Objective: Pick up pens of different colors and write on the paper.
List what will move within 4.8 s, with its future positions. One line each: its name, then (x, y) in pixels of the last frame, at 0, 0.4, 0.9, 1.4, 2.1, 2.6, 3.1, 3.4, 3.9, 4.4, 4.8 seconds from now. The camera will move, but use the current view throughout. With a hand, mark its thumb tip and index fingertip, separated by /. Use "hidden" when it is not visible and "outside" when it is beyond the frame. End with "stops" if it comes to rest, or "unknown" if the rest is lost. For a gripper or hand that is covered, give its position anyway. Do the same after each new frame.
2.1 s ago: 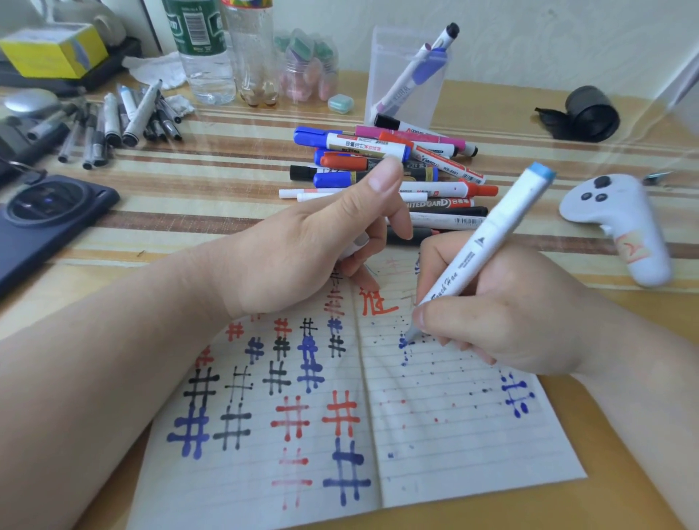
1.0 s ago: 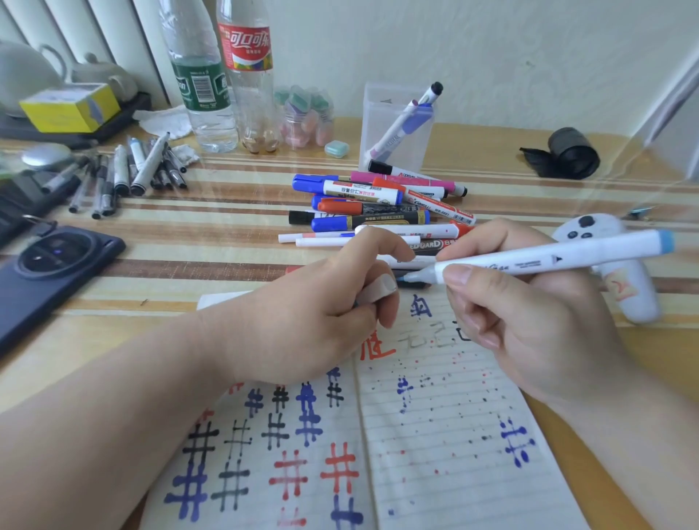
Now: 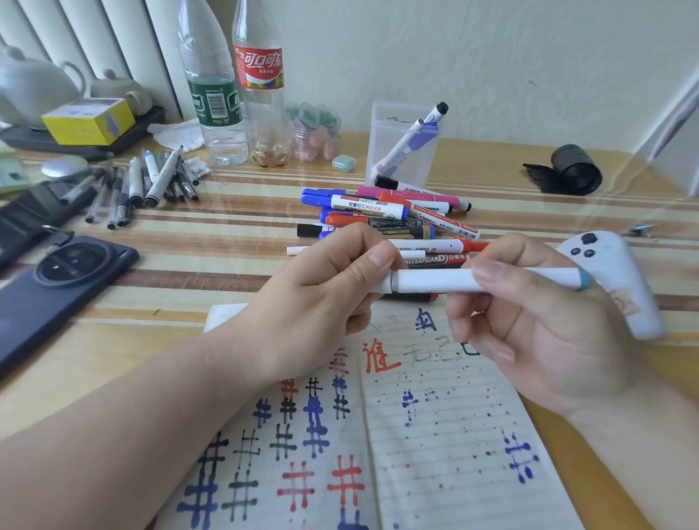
white marker with light blue ends: (486, 281) (463, 280) (452, 306) (461, 306) (508, 218) (446, 46) (399, 134) stops
white cap with light blue tip: (381, 283) (370, 275) (354, 302) (369, 309) (415, 268) (395, 80) hidden hidden hidden hidden hidden
black marker with red end: (413, 297) (413, 297) (413, 297) (413, 297) (413, 297) (413, 297) (413, 297) (387, 295) (451, 247) (481, 260) (597, 231)
left hand: (379, 248)/(383, 280) (378, 248)/(370, 270) (385, 248)/(362, 296) (375, 235)/(380, 299) (394, 241)/(374, 245) (381, 260)/(371, 257) (376, 264)/(370, 271) (340, 247)/(361, 245) (407, 277)/(408, 272) (430, 282)/(431, 277) (350, 317)/(394, 279)
right hand: (481, 285)/(479, 282) (467, 296)/(446, 268) (468, 293)/(436, 293) (477, 300)/(459, 311) (556, 192)/(625, 132) outside (419, 215)/(420, 214) (421, 305)/(407, 294) (456, 238)/(453, 238) (432, 244)/(437, 268) (538, 184)/(543, 243)

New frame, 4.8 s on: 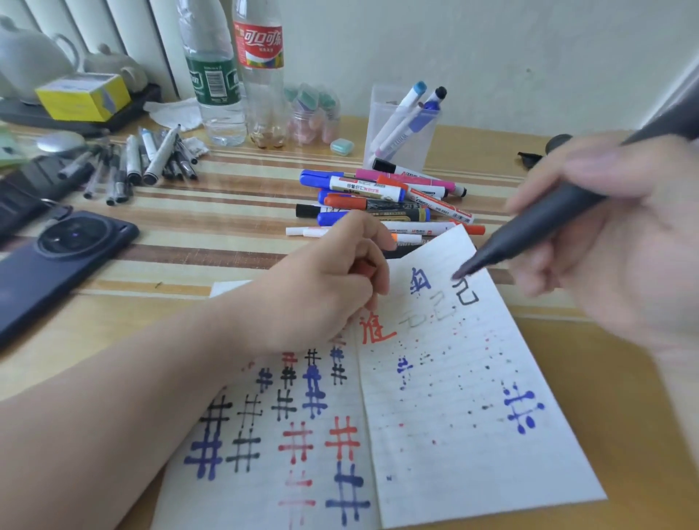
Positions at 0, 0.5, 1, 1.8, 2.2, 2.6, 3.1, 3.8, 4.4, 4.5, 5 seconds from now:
black marker with red end: (579, 195) (477, 270) (446, 296) (453, 292) (458, 292) (445, 306) (454, 298) (448, 318) (490, 268) (493, 265) (517, 252)
red marker cap: (363, 269) (379, 269) (388, 270) (387, 270) (388, 270) (387, 270) (387, 270) (386, 270) (387, 270) stops
left hand: (348, 290)/(391, 255) (360, 284)/(389, 258) (392, 290)/(389, 254) (391, 289)/(387, 262) (386, 289)/(385, 263) (386, 289)/(386, 265) (391, 291)/(388, 265) (387, 291)/(386, 265) (386, 289)/(386, 265) (387, 288)/(388, 268) (396, 287)/(400, 278)
right hand: (530, 161)/(532, 214) (451, 314)/(434, 302) (396, 331)/(398, 330) (395, 329)/(411, 333) (407, 334)/(411, 336) (392, 346)/(396, 344) (401, 340)/(407, 339) (396, 366)/(399, 358) (433, 304)/(446, 308) (432, 292)/(441, 291) (457, 267)/(452, 267)

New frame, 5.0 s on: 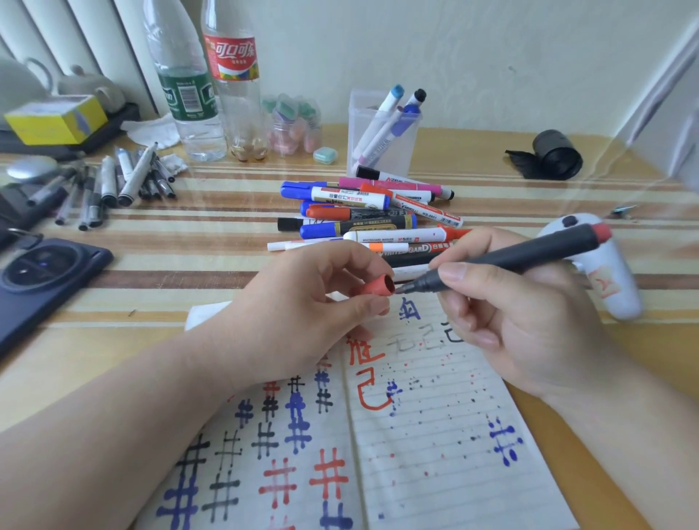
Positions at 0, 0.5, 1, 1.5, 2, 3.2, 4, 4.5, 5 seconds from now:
black marker with red end: (505, 260) (468, 273) (414, 286) (412, 268) (449, 153) (363, 124) stops
red marker cap: (376, 287) (357, 277) (341, 271) (345, 257) (373, 204) hidden hidden hidden hidden
slim white pen with orange band: (377, 248) (377, 248) (377, 248) (377, 248) (377, 248) (352, 246) (399, 216) (425, 253) (462, 218)
small white pen cap: hidden hidden hidden hidden hidden (394, 249) (364, 254) (334, 260) (378, 251)
left hand: (382, 302)/(386, 292) (387, 281)/(396, 290) (345, 217)/(336, 273) (346, 203)/(326, 258) (321, 195)/(340, 241) (232, 173)/(288, 255) (388, 238)/(383, 237) (402, 275)/(389, 272) (389, 251)/(389, 269)
right hand: (443, 279)/(438, 279) (417, 287)/(391, 270) (412, 287)/(412, 291) (408, 269)/(420, 267) (473, 125)/(487, 61) (385, 258)/(384, 250) (406, 197)/(409, 193) (439, 241)/(408, 244) (451, 199)/(443, 236)

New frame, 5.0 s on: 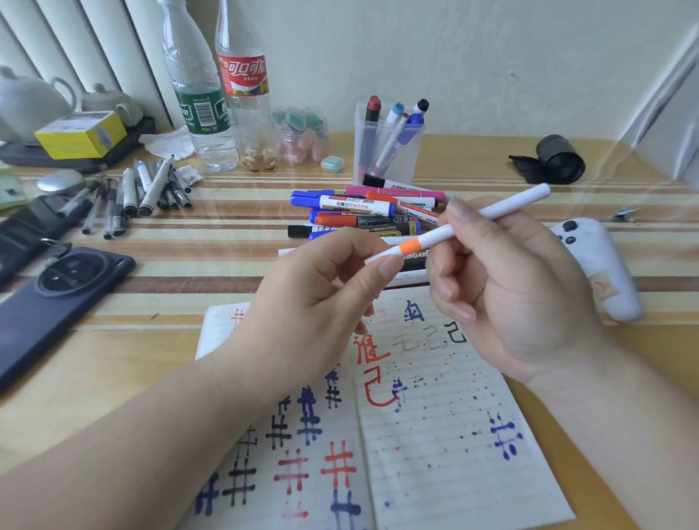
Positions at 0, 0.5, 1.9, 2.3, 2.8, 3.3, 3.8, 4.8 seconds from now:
slim white pen with orange band: (459, 226) (537, 194) (469, 307) (467, 312) (466, 313) (469, 307) (466, 318) (471, 326)
small white pen cap: (382, 257) (353, 236) hidden hidden hidden hidden hidden hidden
left hand: (392, 257)/(392, 274) (341, 209)/(318, 281) (389, 271)/(382, 302) (389, 271)/(384, 305) stops
right hand: (449, 208)/(442, 243) (493, 178)/(483, 214) (423, 342)/(433, 350) (421, 342)/(430, 352) (420, 342)/(430, 354) (431, 343)/(437, 348) (414, 353)/(426, 362) (425, 366)/(433, 372)

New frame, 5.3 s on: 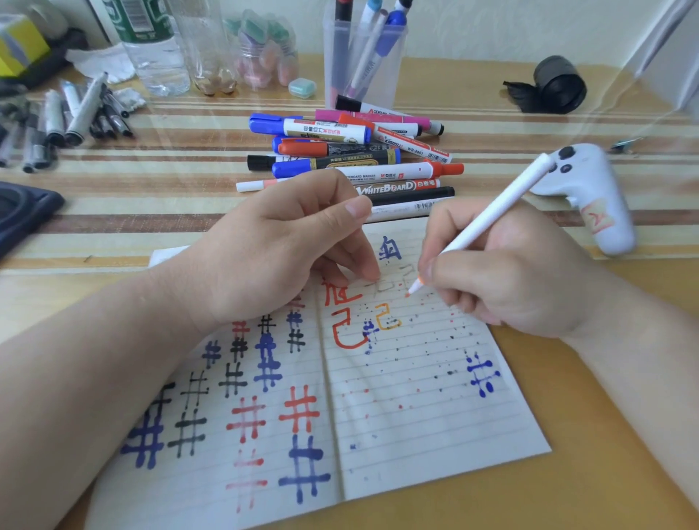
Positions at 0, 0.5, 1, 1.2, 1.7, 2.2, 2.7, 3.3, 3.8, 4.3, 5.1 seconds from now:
slim white pen with orange band: (481, 223) (513, 200) (507, 204) (487, 213) (485, 196) (467, 152) outside (367, 50) stops
small white pen cap: hidden (372, 235) (378, 238) (372, 231) (379, 215) (389, 194) (362, 45) hidden hidden hidden hidden
white paint marker with printed label: (400, 211) (400, 211) (400, 211) (400, 211) (400, 211) (400, 211) (400, 211) (400, 211) (382, 215) (398, 202) (410, 147)
white paint marker cap: hidden hidden hidden hidden hidden hidden (329, 209) (329, 209) (351, 213) (341, 182) (480, 66)
left hand: (359, 203)/(352, 242) (382, 242)/(379, 244) (389, 246)/(388, 248) (385, 235)/(382, 241) (394, 217)/(384, 235) (393, 203)/(383, 206) (312, 128)/(327, 171) (326, 163)/(339, 167) (343, 200)/(350, 200) (272, 116)/(286, 131) (370, 193)/(366, 207)
right hand: (427, 273)/(436, 278) (457, 220)/(441, 220) (449, 220)/(449, 221) (417, 231)/(428, 222) (410, 200)/(426, 208) (471, 136)/(457, 132) outside (379, 46)/(377, 42) (398, 210)/(378, 209) (409, 211)/(407, 206) (396, 143)/(372, 161)

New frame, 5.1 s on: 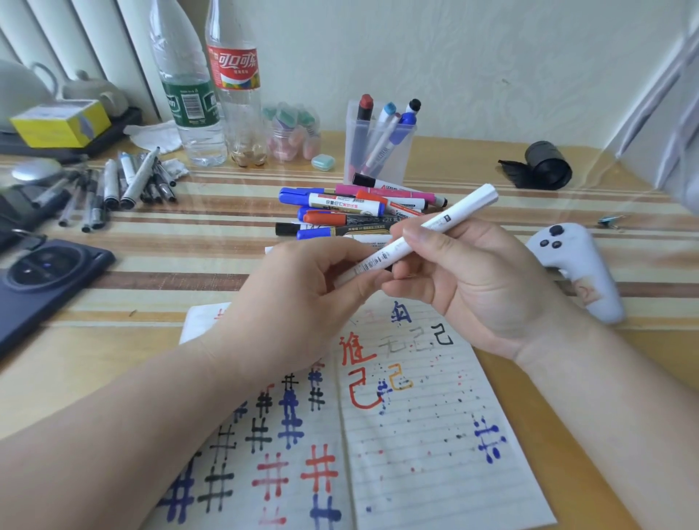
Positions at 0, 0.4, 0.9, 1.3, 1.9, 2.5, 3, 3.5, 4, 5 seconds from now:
white paint marker with printed label: (421, 234) (436, 303) (427, 283) (473, 290) (491, 230) (651, 143) (491, 297) (499, 298) stops
white paint marker cap: (476, 200) (369, 266) (412, 214) (383, 280) hidden hidden hidden hidden hidden hidden
left hand: (387, 270)/(382, 280) (351, 271)/(369, 205) (368, 248)/(365, 225) (388, 273)/(379, 286) (407, 270)/(374, 318) (393, 278)/(417, 341) (391, 255)/(406, 322) (398, 272)/(409, 321) (393, 276)/(405, 323) (405, 277)/(412, 328)
right hand: (409, 232)/(389, 244) (406, 286)/(392, 306) (425, 289)/(401, 276) (469, 261)/(394, 261) (421, 227)/(418, 269) (558, 143)/(560, 148) (449, 328)/(443, 336) (441, 337)/(447, 342) (439, 342)/(445, 346) (438, 345)/(455, 350)

